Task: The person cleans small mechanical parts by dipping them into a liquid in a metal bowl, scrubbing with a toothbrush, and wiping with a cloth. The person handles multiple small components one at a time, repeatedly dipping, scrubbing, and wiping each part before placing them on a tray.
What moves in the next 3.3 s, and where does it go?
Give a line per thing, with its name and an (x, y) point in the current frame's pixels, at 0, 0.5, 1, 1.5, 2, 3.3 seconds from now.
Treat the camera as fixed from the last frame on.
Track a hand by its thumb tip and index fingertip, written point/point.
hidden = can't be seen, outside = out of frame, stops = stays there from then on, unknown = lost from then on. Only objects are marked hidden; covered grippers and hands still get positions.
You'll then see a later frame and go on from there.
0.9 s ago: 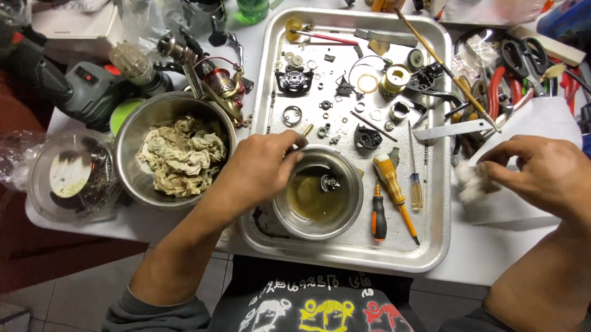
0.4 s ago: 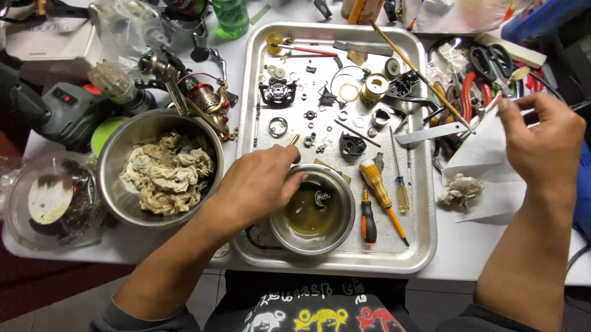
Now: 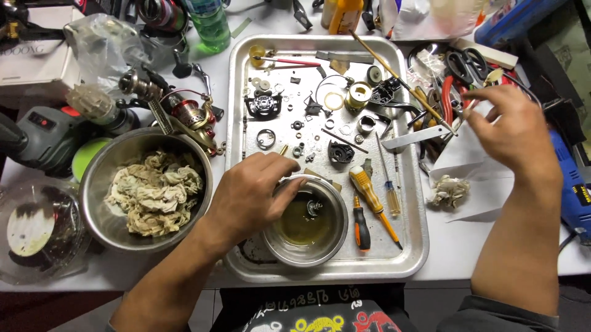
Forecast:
white paper towel sheet: (477, 168) (491, 184) (525, 158) (467, 164) stops
black-handled scissors: (471, 72) (471, 72) (471, 72) (471, 72) (473, 72) (502, 73)
right hand: (466, 113)/(464, 97) (489, 117)/(509, 139) (571, 100)/(569, 116) (489, 117)/(494, 116) (480, 100)/(500, 93) (462, 100)/(474, 87)

